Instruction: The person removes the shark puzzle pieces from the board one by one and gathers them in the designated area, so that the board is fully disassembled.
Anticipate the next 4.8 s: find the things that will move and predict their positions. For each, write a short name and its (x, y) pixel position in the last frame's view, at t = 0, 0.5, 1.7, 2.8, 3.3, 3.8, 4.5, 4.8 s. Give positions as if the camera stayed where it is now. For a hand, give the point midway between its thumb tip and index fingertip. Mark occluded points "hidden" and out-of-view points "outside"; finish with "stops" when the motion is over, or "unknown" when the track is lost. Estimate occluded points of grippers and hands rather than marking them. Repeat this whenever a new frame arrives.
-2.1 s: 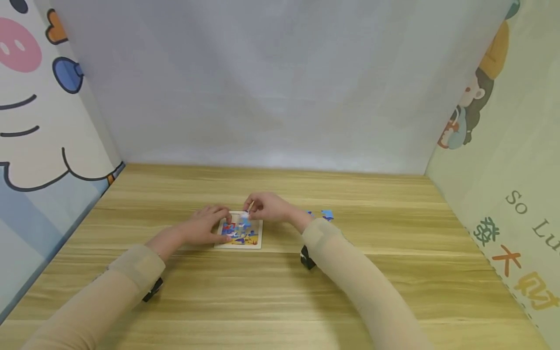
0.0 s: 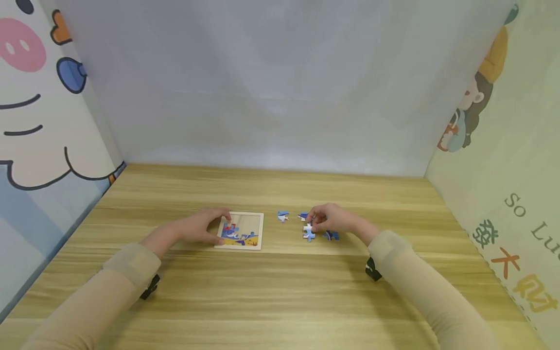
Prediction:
right hand: (304, 224) (303, 221) (251, 215) (235, 224) stops

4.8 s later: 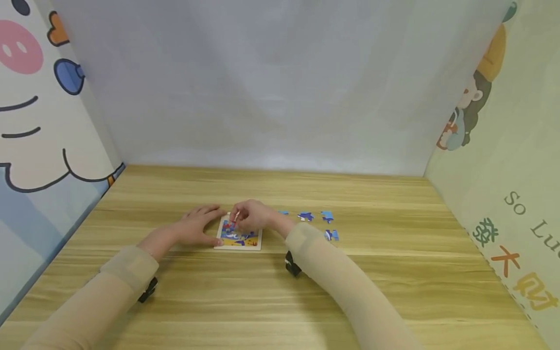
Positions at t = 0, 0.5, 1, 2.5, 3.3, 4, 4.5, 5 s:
red and blue puzzle piece: (230, 227) (235, 222) (245, 221) (287, 231) (287, 236) stops
right hand: (235, 222) (239, 217) (248, 217) (288, 225) (282, 222) (255, 228) (251, 235) (251, 235)

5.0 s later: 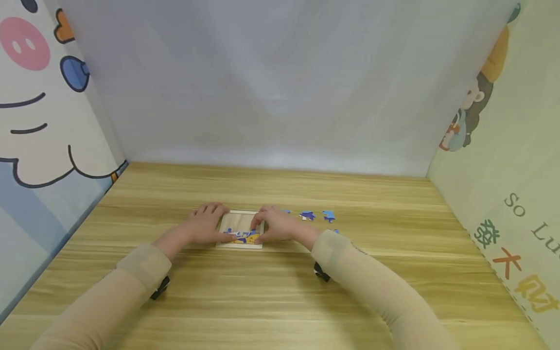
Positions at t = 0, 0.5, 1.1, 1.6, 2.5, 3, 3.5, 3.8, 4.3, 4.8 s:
orange, yellow and blue puzzle piece: (253, 237) (252, 237) (274, 225) (303, 224) (338, 248) (338, 252) (338, 252) (338, 252) (338, 252) hidden
right hand: (252, 233) (252, 230) (271, 219) (300, 216) (333, 240) (331, 244) (326, 233) (313, 222) (278, 212) (251, 219)

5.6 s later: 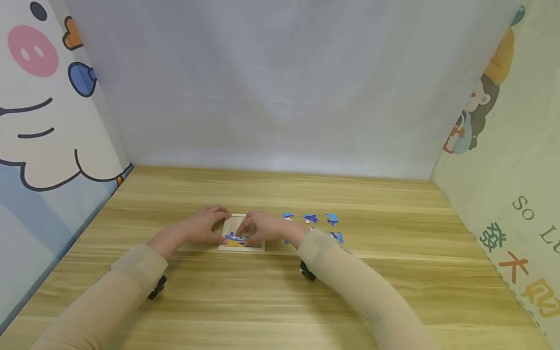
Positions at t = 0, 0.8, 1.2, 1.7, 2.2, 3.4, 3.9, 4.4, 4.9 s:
dark blue and yellow puzzle piece: (242, 241) (243, 241) (242, 241) (241, 241) (248, 239) (289, 233) (304, 242) (312, 253) (314, 255)
right hand: (240, 236) (241, 235) (243, 236) (243, 234) (248, 231) (286, 224) (300, 235) (308, 246) (307, 248)

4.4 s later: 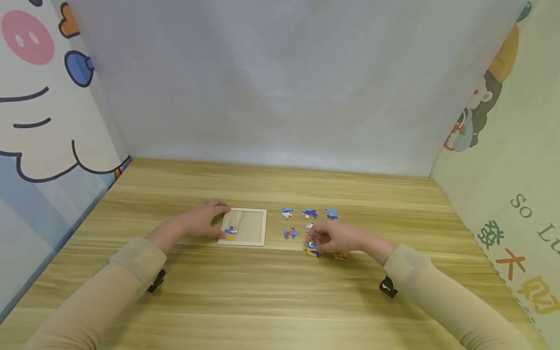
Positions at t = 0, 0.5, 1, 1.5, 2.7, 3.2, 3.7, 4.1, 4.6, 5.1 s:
yellow and light blue puzzle piece: (231, 233) (231, 233) (231, 233) (231, 233) (231, 233) (231, 232) (233, 232) (241, 228) (257, 223) (279, 231)
right hand: (308, 242) (307, 243) (292, 223) (266, 213) (235, 229) (234, 226) (235, 223) (242, 219) (258, 217) (277, 224)

